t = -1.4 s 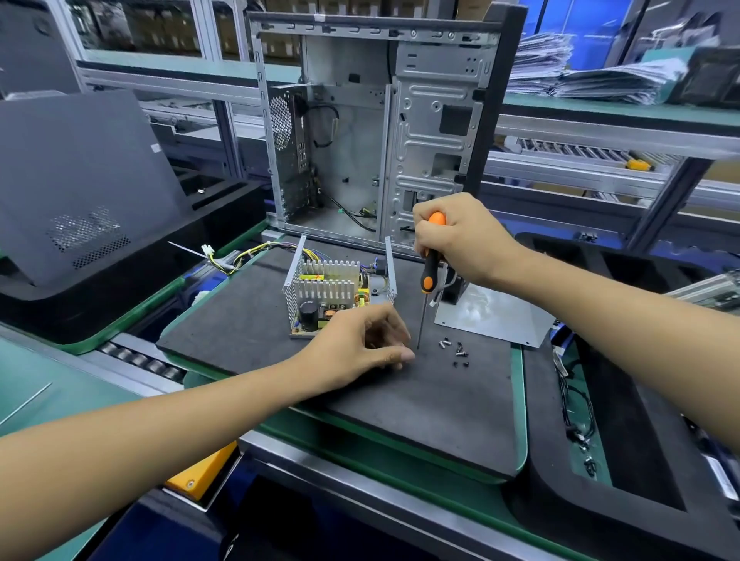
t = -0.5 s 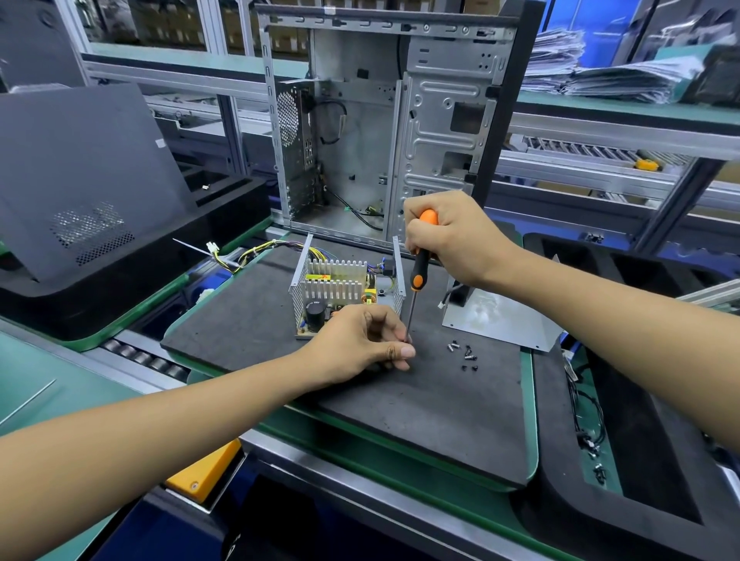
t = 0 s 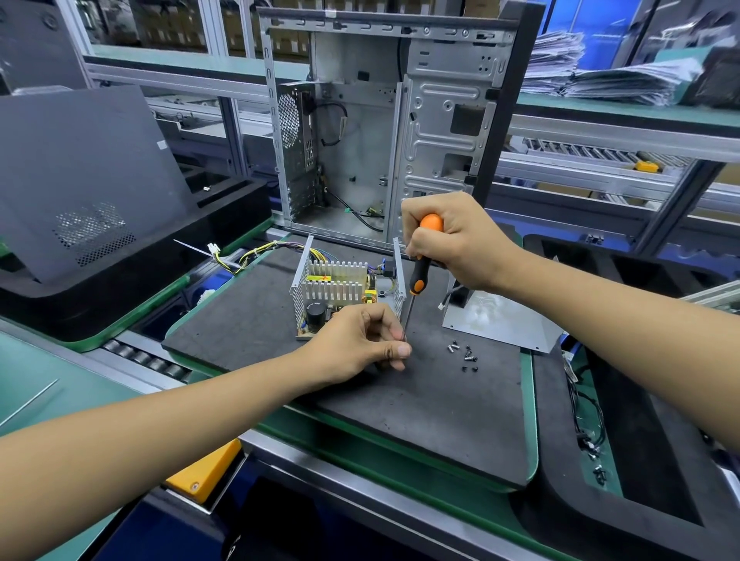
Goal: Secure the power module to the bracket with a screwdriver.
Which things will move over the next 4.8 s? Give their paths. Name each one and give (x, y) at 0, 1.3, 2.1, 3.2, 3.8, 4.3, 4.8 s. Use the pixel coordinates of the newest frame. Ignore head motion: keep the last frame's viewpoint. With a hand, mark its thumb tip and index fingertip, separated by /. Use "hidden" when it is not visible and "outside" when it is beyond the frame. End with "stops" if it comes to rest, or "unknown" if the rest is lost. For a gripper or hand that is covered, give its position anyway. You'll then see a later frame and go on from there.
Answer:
orange and black screwdriver: (421, 272) (317, 253) (304, 264) (295, 273) (297, 261) (299, 260) (300, 255)
left hand: (408, 344)/(394, 336) (320, 272)/(310, 261) (312, 281)/(303, 267) (311, 290)/(309, 273) (308, 285)/(301, 262) (306, 276)/(311, 258) (305, 268)/(307, 257)
right hand: (411, 243)/(419, 249) (303, 225)/(315, 230) (289, 241)/(300, 247) (286, 255)/(285, 252) (293, 255)/(284, 251) (303, 255)/(290, 244) (309, 249)/(291, 231)

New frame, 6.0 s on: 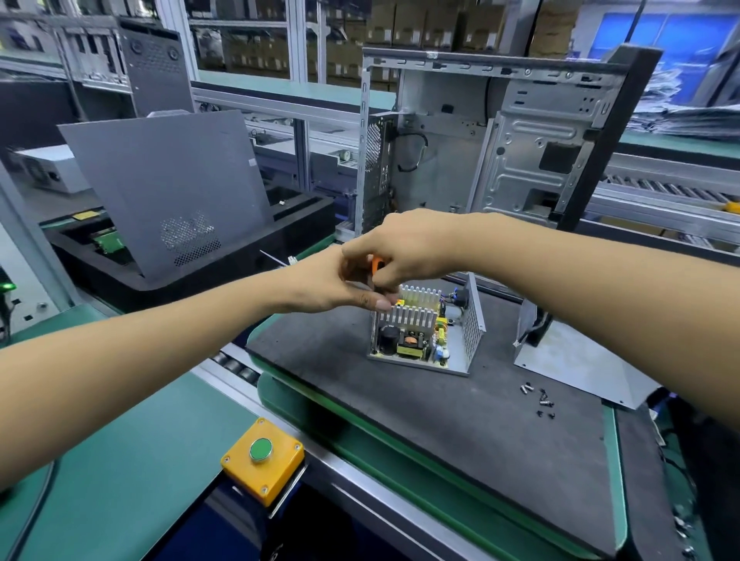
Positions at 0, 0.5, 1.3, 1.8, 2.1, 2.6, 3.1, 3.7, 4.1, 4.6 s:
orange and black screwdriver: (375, 281) (374, 282) (376, 289) (370, 283) (372, 284) (377, 284) (381, 286) (484, 223) (499, 240) (511, 276)
left hand: (388, 309)/(390, 286) (379, 303)/(375, 290) (397, 308)/(387, 283) (397, 306)/(380, 285) (380, 308)/(385, 291) (379, 301)/(382, 279) (377, 304)/(388, 280) (371, 301)/(379, 292) (380, 282)/(395, 275) (451, 361)/(452, 335)
right hand: (379, 280)/(355, 271) (380, 278)/(368, 265) (364, 273)/(373, 275) (364, 274)/(349, 269) (370, 273)/(361, 262) (376, 280)/(376, 272) (377, 280)/(374, 280) (481, 212)/(492, 212) (499, 225)/(507, 227) (515, 258)/(526, 267)

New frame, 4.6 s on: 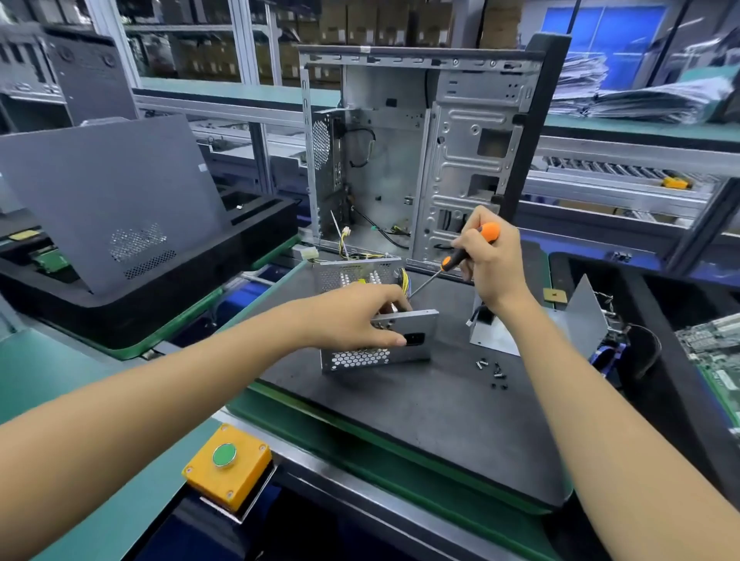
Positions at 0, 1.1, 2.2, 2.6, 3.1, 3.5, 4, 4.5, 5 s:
orange and black screwdriver: (456, 257) (538, 265) (538, 294) (535, 295) (530, 295) (525, 295) (498, 305) (498, 304) (520, 292)
small screw: hidden hidden (481, 349) (478, 348) (479, 348) (474, 346) (447, 352) (445, 353) (450, 341)
left hand: (404, 344)/(405, 319) (479, 384)/(481, 363) (473, 354)/(472, 347) (472, 350)/(473, 347) (477, 353)/(476, 338) (478, 354)/(466, 338) (446, 362)/(436, 336) (444, 360)/(437, 342) (414, 300)/(405, 285)
right hand: (457, 239)/(469, 247) (545, 235)/(562, 248) (538, 265)/(551, 275) (536, 266)/(549, 276) (527, 264)/(538, 273) (524, 263)/(533, 274) (498, 275)/(509, 286) (500, 272)/(512, 284) (526, 261)/(534, 272)

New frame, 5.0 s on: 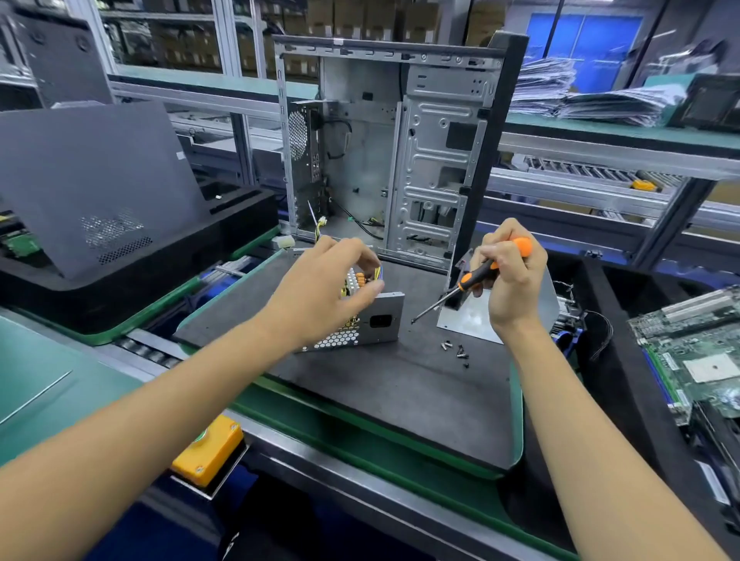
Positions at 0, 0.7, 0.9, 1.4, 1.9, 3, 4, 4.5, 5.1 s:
orange and black screwdriver: (476, 274) (489, 275) (485, 272) (502, 214) (456, 159) (433, 164) (432, 163) (435, 164) (428, 166)
open metal power supply module: (347, 308) (344, 302) (344, 302) (338, 284) stops
small screw: (413, 320) (414, 311) (411, 309) (417, 262) (396, 226) (388, 236) stops
left hand: (380, 281)/(372, 268) (385, 296)/(386, 294) (383, 288)/(387, 286) (377, 221)/(388, 229) (381, 218)/(393, 223) (395, 217)/(384, 239) (389, 237)/(401, 238) stops
right hand: (482, 245)/(489, 255) (503, 249)/(506, 260) (498, 246)/(500, 257) (516, 178)/(518, 192) (461, 120)/(472, 135) (429, 131)/(442, 138) (429, 125)/(442, 139) (431, 130)/(445, 141) (423, 131)/(440, 139)

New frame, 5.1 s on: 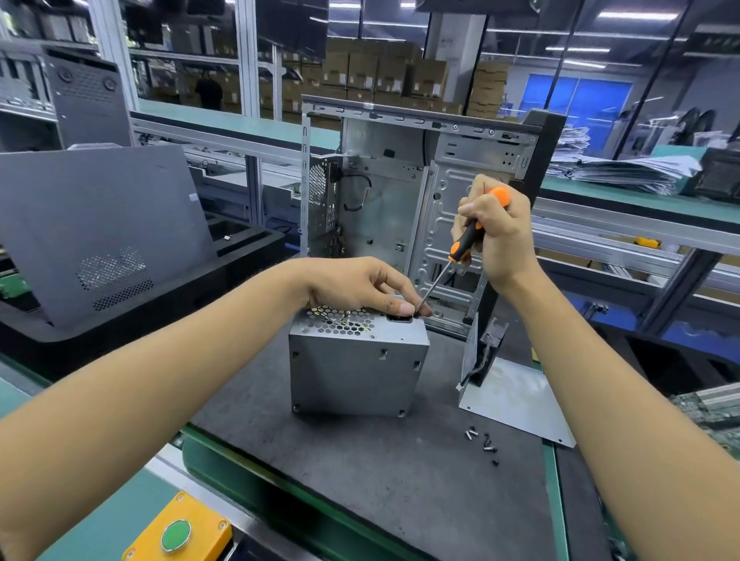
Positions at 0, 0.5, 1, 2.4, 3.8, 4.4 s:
orange and black screwdriver: (464, 243) (464, 245) (469, 246) (472, 217) stops
small screw: (416, 315) (418, 314) (417, 315) (402, 269) (397, 263) (404, 264)
left hand: (414, 308)/(427, 312) (414, 312)/(417, 314) (418, 313)/(415, 314) (396, 269)/(392, 269) (394, 266)/(389, 255) (392, 246)/(401, 256)
right hand: (460, 207)/(479, 217) (462, 211)/(479, 222) (467, 208)/(481, 224) (479, 181)/(491, 197) (479, 188)/(487, 207) (482, 178)/(491, 199)

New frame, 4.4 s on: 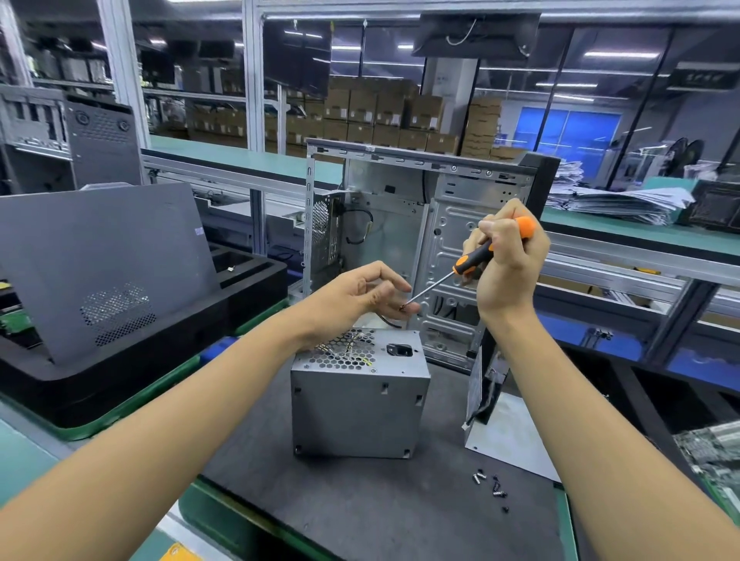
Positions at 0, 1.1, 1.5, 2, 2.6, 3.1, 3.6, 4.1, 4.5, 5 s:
orange and black screwdriver: (472, 258) (483, 266) (478, 274) (467, 279) (449, 277) (432, 272) (432, 277) (426, 277) (431, 281) (424, 283)
small screw: (407, 303) (419, 326) (425, 337) (418, 353) stops
left hand: (394, 285)/(403, 294) (425, 332)/(427, 351) (420, 336)/(420, 337) (419, 339)/(423, 341) (418, 333)/(422, 351) (415, 346)/(426, 356) (416, 352)/(426, 352) (422, 335)/(433, 346) (421, 341)/(427, 337) (421, 345)/(428, 339)
right hand: (481, 221)/(491, 241) (484, 226)/(499, 246) (477, 233)/(491, 251) (459, 241)/(473, 257) (438, 239)/(459, 254) (438, 228)/(413, 218) (421, 240)/(432, 213) (414, 247)/(422, 213) (417, 244)/(431, 228) (410, 250)/(431, 226)

